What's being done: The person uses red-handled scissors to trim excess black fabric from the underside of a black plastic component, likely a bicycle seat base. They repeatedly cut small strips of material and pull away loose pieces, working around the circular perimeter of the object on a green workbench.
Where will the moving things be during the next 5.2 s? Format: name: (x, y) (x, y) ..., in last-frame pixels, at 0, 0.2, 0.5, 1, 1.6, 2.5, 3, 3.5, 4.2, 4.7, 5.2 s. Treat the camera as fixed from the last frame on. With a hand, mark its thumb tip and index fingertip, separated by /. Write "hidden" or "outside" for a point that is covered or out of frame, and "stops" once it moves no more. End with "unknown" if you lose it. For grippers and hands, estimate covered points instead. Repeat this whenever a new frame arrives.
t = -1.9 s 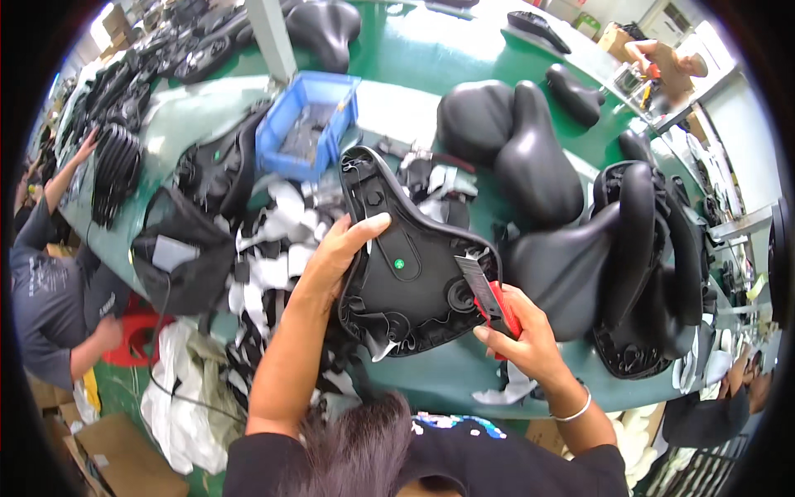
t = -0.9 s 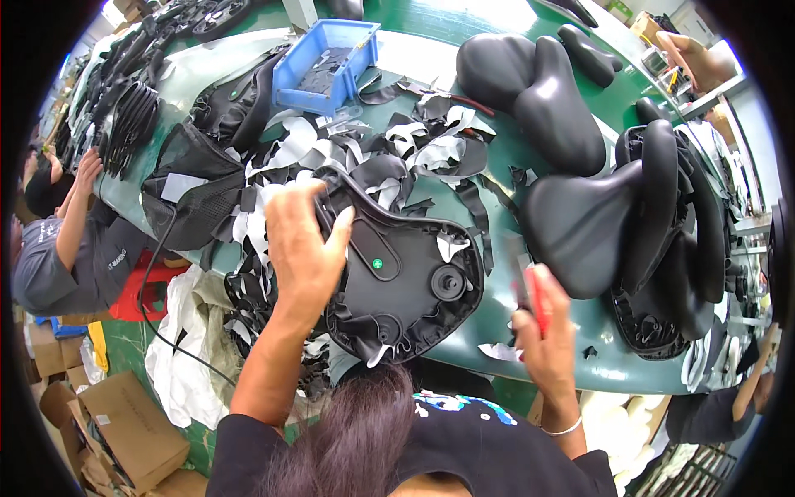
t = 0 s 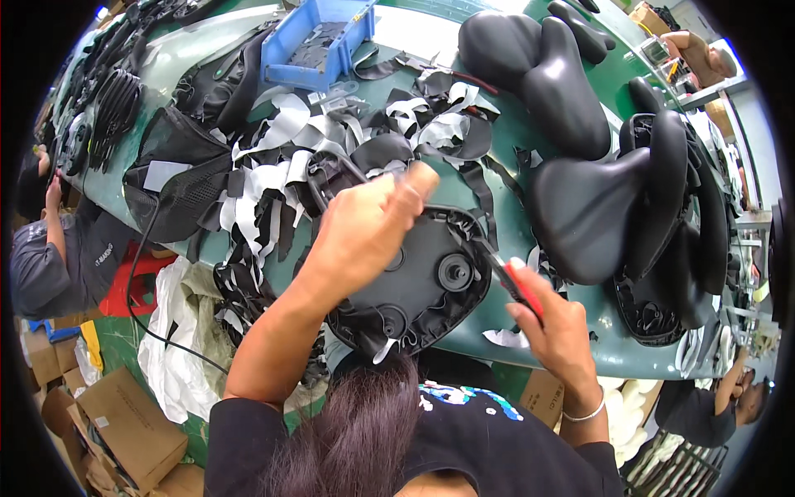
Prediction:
red utility knife: (515, 286) (538, 259) (511, 263) (501, 254) (530, 248) (503, 260) (506, 234) (523, 187) (511, 212) (500, 243) (513, 319)
black bicycle saddle: (404, 273) (397, 271) (400, 267) (401, 256) (407, 238) (402, 254) (413, 244) (436, 234) (423, 273) (416, 281) (427, 283)
black and white fabric strip: hidden hidden hidden hidden hidden hidden hidden (431, 166) (424, 208) (323, 172) (225, 112)
left hand: (424, 178)/(410, 216) (474, 234)/(425, 245) (452, 261)/(419, 261) (489, 201)/(474, 205) (480, 176)/(443, 160) (455, 220)/(421, 224) (470, 194)/(470, 159) (408, 134)/(423, 142) (432, 219)/(410, 206) (335, 135)/(357, 161) (210, 91)/(206, 79)
right hand: (521, 306)/(528, 256) (532, 289)/(552, 241) (510, 291)/(508, 243) (506, 286)/(509, 237) (525, 274)/(535, 227) (512, 292)/(508, 242) (513, 264)/(519, 218) (541, 204)/(520, 170) (517, 237)/(496, 193) (523, 268)/(498, 222) (499, 338)/(528, 292)

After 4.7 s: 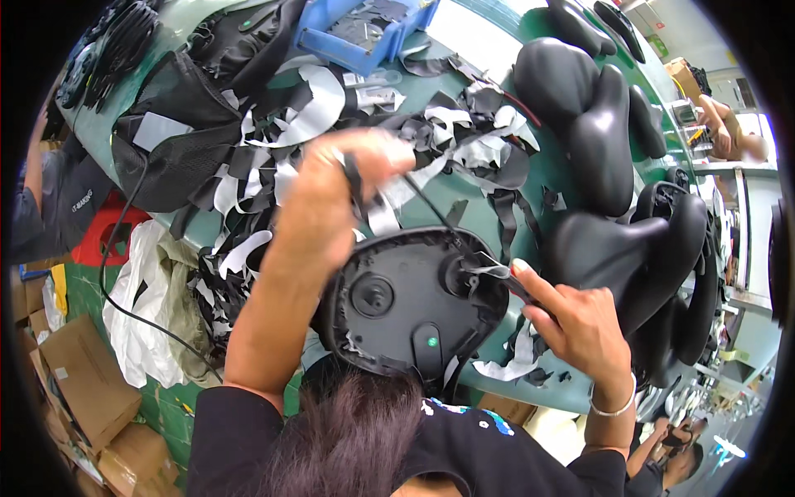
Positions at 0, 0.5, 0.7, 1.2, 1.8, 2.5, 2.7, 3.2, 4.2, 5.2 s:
red utility knife: (515, 286) (506, 355) (520, 267) (575, 9) (628, 10) (524, 267) (527, 284) (508, 231) (494, 346) (505, 241)
black bicycle saddle: (420, 302) (428, 304) (409, 294) outside outside hidden hidden hidden hidden hidden
black bicycle saddle: (581, 27) (581, 27) (581, 27) (581, 27) outside (414, 239) (413, 231) (398, 259) (404, 284) (381, 205)
black and white fabric strip: (360, 180) (253, 77) (387, 138) hidden hidden hidden hidden hidden hidden hidden
left hand: (391, 145)/(405, 180) (243, 46)/(241, 28) (356, 202)/(351, 183) (476, 182)/(455, 175) (471, 156)/(456, 152) (469, 186)/(454, 172) (454, 180)/(445, 165) (386, 235)/(365, 201) (297, 141)/(335, 156) (373, 234)/(351, 141)
right hand: (531, 314)/(521, 265) (489, 371)/(525, 331) (487, 294)/(529, 256) outside outside (523, 297)/(526, 260) (519, 314)/(518, 279) (502, 256)/(530, 211) (485, 368)/(511, 326) (504, 278)/(516, 238)

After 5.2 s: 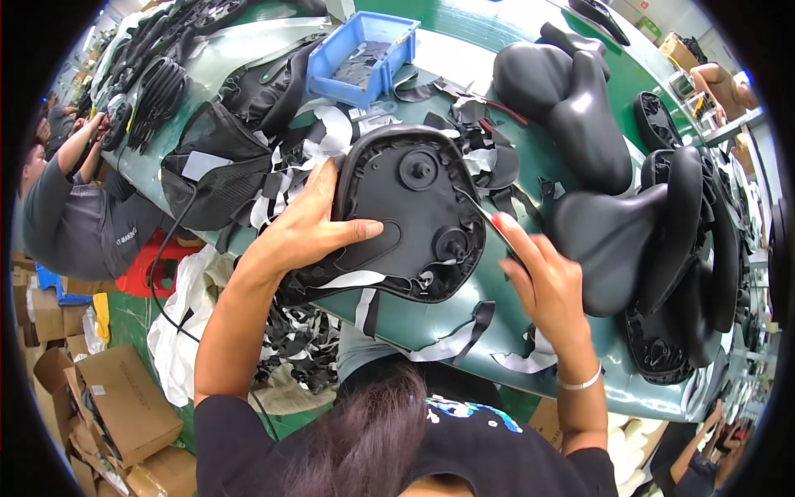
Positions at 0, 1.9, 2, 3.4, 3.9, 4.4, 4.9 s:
red utility knife: (499, 226) (509, 285) (512, 295) (540, 23) (444, 323) (533, 248) (555, 287)
black bicycle saddle: (400, 221) (403, 241) (403, 242) outside outside outside hidden
black bicycle saddle: (576, 47) (576, 47) (576, 47) (523, 13) (458, 200) (433, 224) (412, 271)
black and white fabric strip: hidden (404, 181) (389, 170) hidden hidden hidden hidden
left hand: (379, 229)/(358, 161) (373, 129)/(382, 151) (345, 116)/(357, 136) (480, 140)/(476, 142) (416, 136)/(446, 152) (447, 167)/(445, 167) (382, 227)/(378, 218)
right hand: (508, 264)/(505, 219) (527, 324)/(520, 269) (524, 335)/(521, 282) (528, 11)/(546, 13) (482, 310)/(463, 297) (540, 278)/(525, 237) (515, 311)/(550, 265)

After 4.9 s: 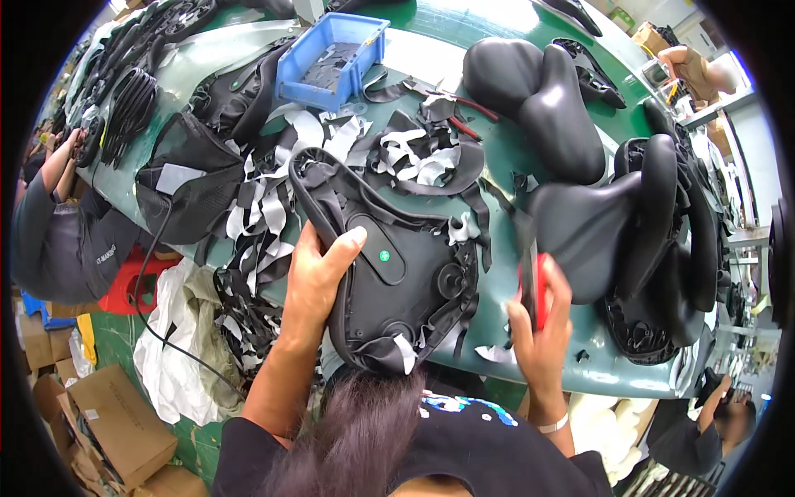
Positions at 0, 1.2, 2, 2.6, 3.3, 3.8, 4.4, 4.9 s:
red utility knife: (534, 280) (483, 296) (507, 256) (511, 225) (510, 219) (514, 276) (519, 297) (531, 13)
black bicycle saddle: (391, 271) (395, 290) (400, 285) (394, 249) (426, 262) (423, 308) (428, 311) outside
black and white fabric strip: hidden hidden hidden hidden (406, 196) (423, 261) (383, 168) hidden
left hand: (360, 230)/(355, 220) (401, 178)/(414, 209) (392, 223)/(375, 224) (457, 228)/(446, 222) (347, 174)/(362, 170) (394, 266)/(381, 242) (407, 228)/(381, 204) (441, 140)/(434, 141)
right hand: (495, 305)/(528, 258) (487, 331)/(491, 282) (483, 300)/(514, 241) (497, 253)/(512, 208) (525, 246)/(506, 207) (534, 300)/(514, 262) (484, 334)/(529, 280) (516, 7)/(523, 10)

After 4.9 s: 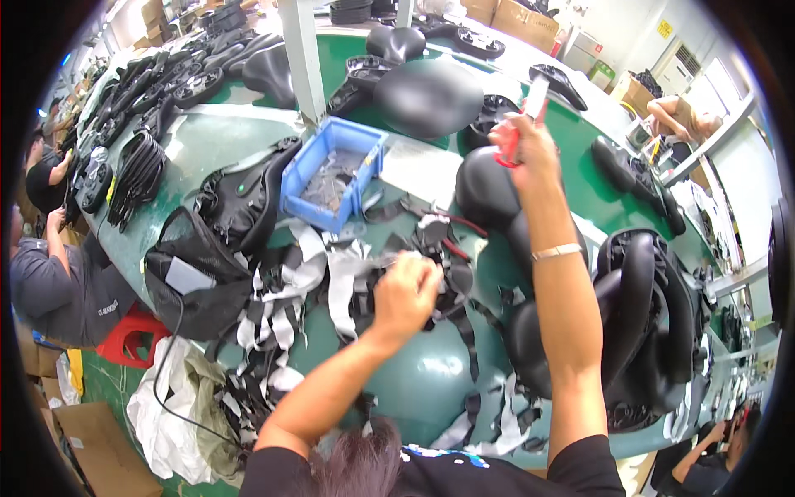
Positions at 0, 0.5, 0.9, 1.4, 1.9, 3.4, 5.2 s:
red utility knife: (524, 122) (505, 121) (535, 322) (509, 362) (519, 396) (477, 389) (505, 436)
black bicycle saddle: (426, 97) (408, 76) stops
black bicycle saddle: (492, 118) (526, 121) (448, 286) (412, 353) (395, 386) (399, 355) (432, 414)
black and white fabric strip: hidden hidden hidden (453, 310) (453, 310) (415, 297) (310, 294)
left hand: (436, 267)/(430, 267) (449, 279)/(443, 276) (392, 235)/(420, 233) (426, 296)/(430, 283) (364, 343)/(363, 327) (382, 252)/(391, 270) (305, 298)/(286, 285)
right hand: (511, 118)/(517, 117) (490, 113)/(501, 122) (510, 339)/(517, 311) (512, 384)/(497, 359) (488, 411)/(513, 379) (491, 405)/(488, 371) (485, 457)/(520, 421)

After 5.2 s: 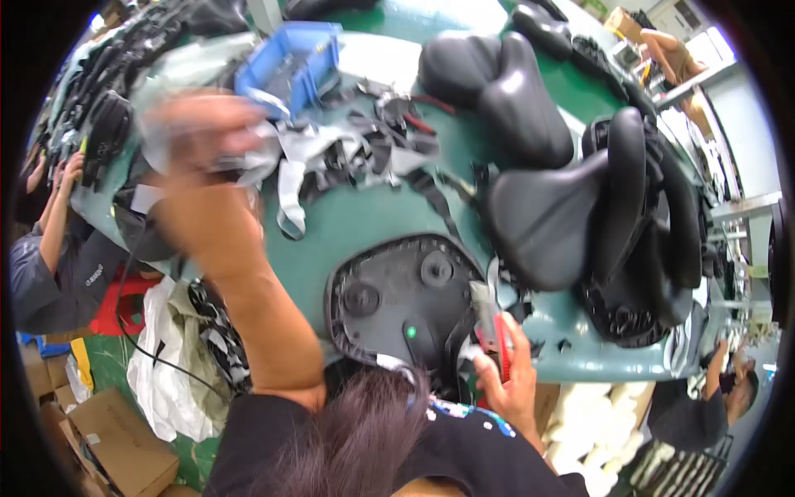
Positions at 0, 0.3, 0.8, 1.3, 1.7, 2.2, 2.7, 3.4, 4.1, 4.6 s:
red utility knife: (492, 333) (502, 171) (563, 45) (566, 32) (398, 131) (475, 254) (453, 313) (445, 241) (450, 234) (446, 208)
black bicycle saddle: (404, 308) (400, 256) outside outside outside outside hidden hidden hidden hidden
black bicycle saddle: (542, 30) (542, 30) (542, 30) (526, 2) (381, 23) (354, 238) (358, 254) (354, 285) (357, 262) (404, 280)
black and white fabric strip: hidden hidden hidden hidden hidden (367, 185) (367, 185) (408, 254) (380, 202) (285, 254)
left hand: (223, 142)/(206, 133) (351, 186)/(361, 198) (426, 131)/(420, 128) (425, 131)/(421, 131) (304, 87)/(349, 87) (356, 177)/(354, 161) (327, 205)/(320, 200) (409, 254)/(399, 239) (391, 191)/(384, 177) (280, 213)/(330, 257)
right hand: (471, 360)/(507, 314) (482, 212)/(514, 161) (567, 31)/(568, 36) (567, 20)/(567, 20) (437, 123)/(413, 95) (478, 279)/(477, 231) (450, 340)/(465, 291) (439, 280)/(460, 217) (464, 268)/(464, 223) (478, 218)/(444, 196)

